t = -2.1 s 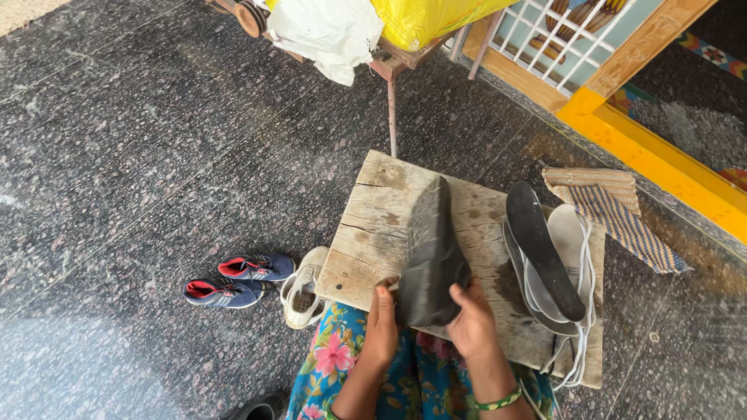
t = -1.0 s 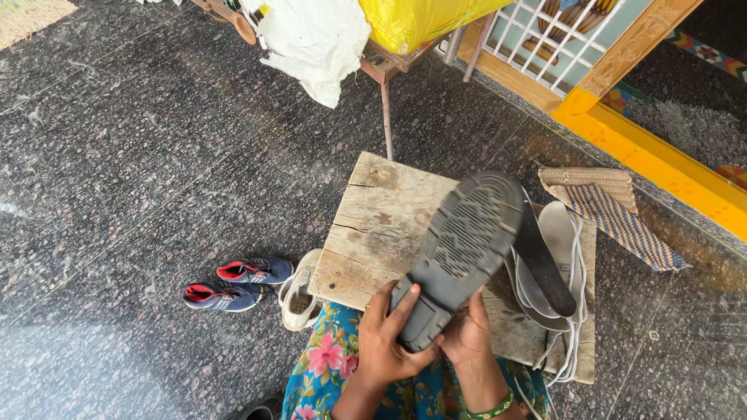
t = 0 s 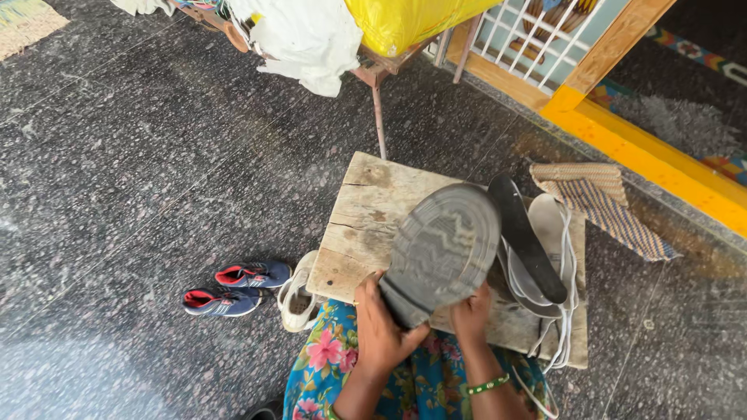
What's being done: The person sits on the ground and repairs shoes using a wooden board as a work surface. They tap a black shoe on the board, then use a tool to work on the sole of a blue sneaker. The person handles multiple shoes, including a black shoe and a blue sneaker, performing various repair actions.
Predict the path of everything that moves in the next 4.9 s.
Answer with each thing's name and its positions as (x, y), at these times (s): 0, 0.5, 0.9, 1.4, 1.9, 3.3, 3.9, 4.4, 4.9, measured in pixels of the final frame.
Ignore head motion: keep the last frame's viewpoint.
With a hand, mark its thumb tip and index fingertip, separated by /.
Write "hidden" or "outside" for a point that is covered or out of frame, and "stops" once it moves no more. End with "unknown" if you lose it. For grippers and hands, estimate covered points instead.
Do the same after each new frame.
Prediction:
black leather shoe: (439, 257) (376, 238) (227, 248) (223, 265) (288, 247) (438, 244) (403, 238) (367, 246) (407, 257)
left hand: (423, 322)/(376, 273) (391, 310)/(335, 275) (305, 293)/(228, 298) (305, 307)/(222, 312) (328, 307)/(255, 294) (416, 319)/(358, 275) (397, 303)/(353, 264) (365, 299)/(367, 283) (384, 315)/(380, 289)
right hand: (455, 280)/(453, 268) (454, 273)/(458, 257) (414, 275)/(450, 251) (400, 275)/(413, 243) (326, 374)/(312, 363) (425, 279)/(438, 251) (427, 268)/(442, 245) (420, 290)/(419, 288) (419, 310)/(408, 295)

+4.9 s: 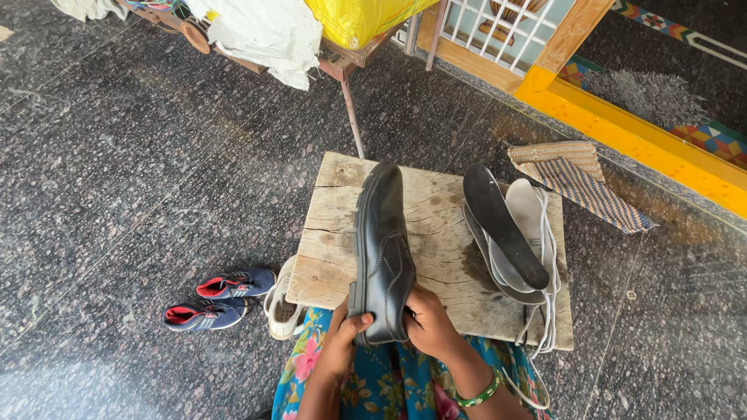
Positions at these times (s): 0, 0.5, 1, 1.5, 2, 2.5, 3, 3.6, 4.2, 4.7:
black leather shoe: (383, 257) (415, 281) (441, 288) (444, 296) (422, 284) (374, 266) (390, 272) (377, 239) (210, 274) (169, 328)
left hand: (363, 319)/(360, 291) (392, 339)/(395, 311) (415, 358)/(405, 302) (414, 356)/(410, 300) (401, 347)/(393, 297) (377, 329)/(350, 280) (403, 343)/(343, 299) (385, 308)/(336, 265) (222, 323)/(230, 294) (155, 364)/(174, 346)
right hand: (398, 310)/(385, 296) (405, 309)/(402, 293) (417, 302)/(410, 289) (423, 290)/(418, 276) (409, 301)/(403, 284) (406, 330)/(394, 326) (447, 264)/(447, 256) (425, 266)/(428, 245) (383, 295)/(399, 259) (354, 301)/(356, 265)

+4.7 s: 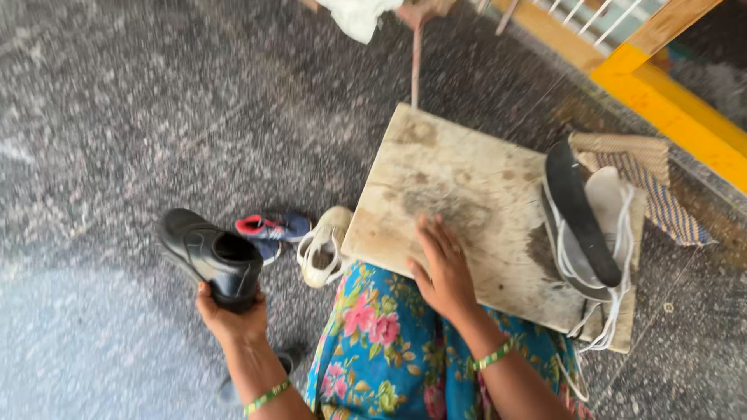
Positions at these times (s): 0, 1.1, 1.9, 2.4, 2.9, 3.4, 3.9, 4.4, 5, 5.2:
black leather shoe: (212, 257) (274, 287) stops
black leather shoe: (259, 376) (269, 351) (259, 354) (268, 256) (445, 224) (467, 229) (457, 221) (452, 221) (446, 226) (450, 221)
left hand: (201, 288)/(218, 275) (304, 345)/(293, 342) (275, 333)/(261, 350) (277, 268)/(253, 283) (459, 311)/(448, 298) (469, 299)/(468, 296) (471, 288)/(463, 290) (468, 285)/(459, 273) (451, 256)/(459, 254) (439, 259)/(457, 255)
right hand: (410, 260)/(419, 225) (365, 234)/(382, 200) (367, 233)/(382, 207) (386, 239)/(385, 209) (450, 266)/(457, 244) (480, 283)/(492, 269) (487, 275)/(495, 266) (488, 279)/(490, 264) (491, 278)/(496, 278) (494, 278)/(491, 273)

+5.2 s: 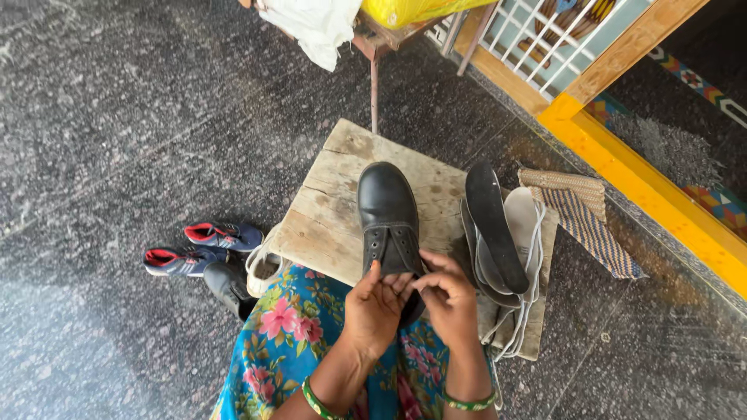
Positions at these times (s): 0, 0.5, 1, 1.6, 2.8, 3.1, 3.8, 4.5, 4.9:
black leather shoe: (390, 233) (377, 238) (390, 245) (364, 259) (353, 270) (355, 270) (369, 271) (360, 263) (368, 260)
left hand: (373, 265)/(391, 263) (369, 258)/(389, 256) (351, 254)/(367, 249) (327, 237)/(366, 239) (317, 278)/(350, 256) (312, 285)/(356, 255) (337, 290)/(353, 250) (322, 265)/(357, 253) (334, 239)/(367, 243)
right hand: (422, 285)/(417, 279) (411, 290)/(407, 276) (385, 294)/(384, 297) (366, 326)/(356, 316) (372, 311)/(377, 292) (372, 312)/(376, 296) (379, 305)/(384, 285) (385, 321)/(368, 296) (359, 303)/(350, 269)

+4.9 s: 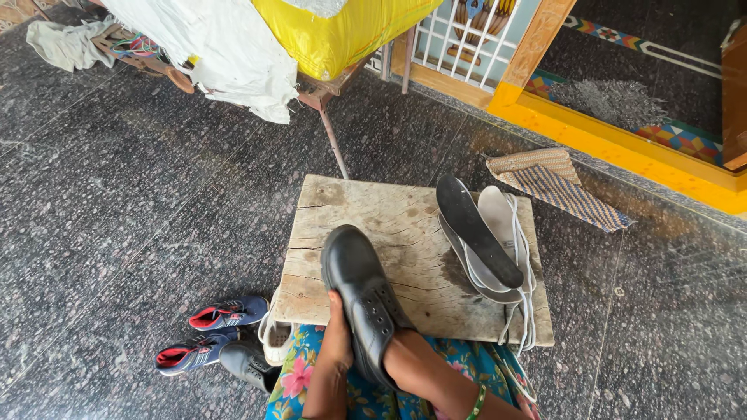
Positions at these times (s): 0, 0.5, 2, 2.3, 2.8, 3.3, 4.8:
black leather shoe: (365, 303) (364, 301) (375, 299) (375, 299) (384, 305) (375, 304) (377, 303)
left hand: (328, 292)/(361, 284) (330, 288)/(365, 284) (343, 283)/(366, 288) (344, 286)/(368, 290) (355, 287)/(381, 295) (342, 283)/(372, 289) (341, 284)/(373, 285)
right hand: (367, 350)/(349, 320) (389, 358)/(373, 337) (386, 354)/(375, 333) (399, 363)/(394, 361) (422, 382)/(421, 374) (398, 371)/(393, 368) (433, 368)/(419, 368)

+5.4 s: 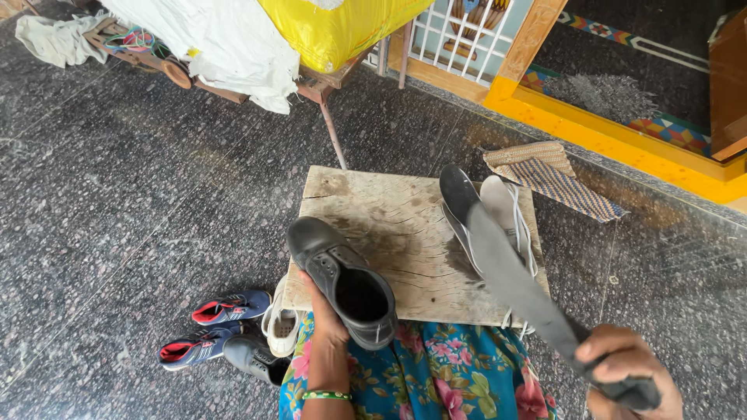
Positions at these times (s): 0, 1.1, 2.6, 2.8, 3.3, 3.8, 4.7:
black insole: (531, 297) (469, 261) (475, 240) (396, 277) (495, 223) (481, 235) (481, 235)
right hand: (612, 394)/(605, 375) (499, 301)/(503, 272) (501, 345)/(503, 322) (447, 335)/(416, 314) (531, 271)/(552, 255) (512, 287)/(503, 276) (477, 400)/(457, 385)

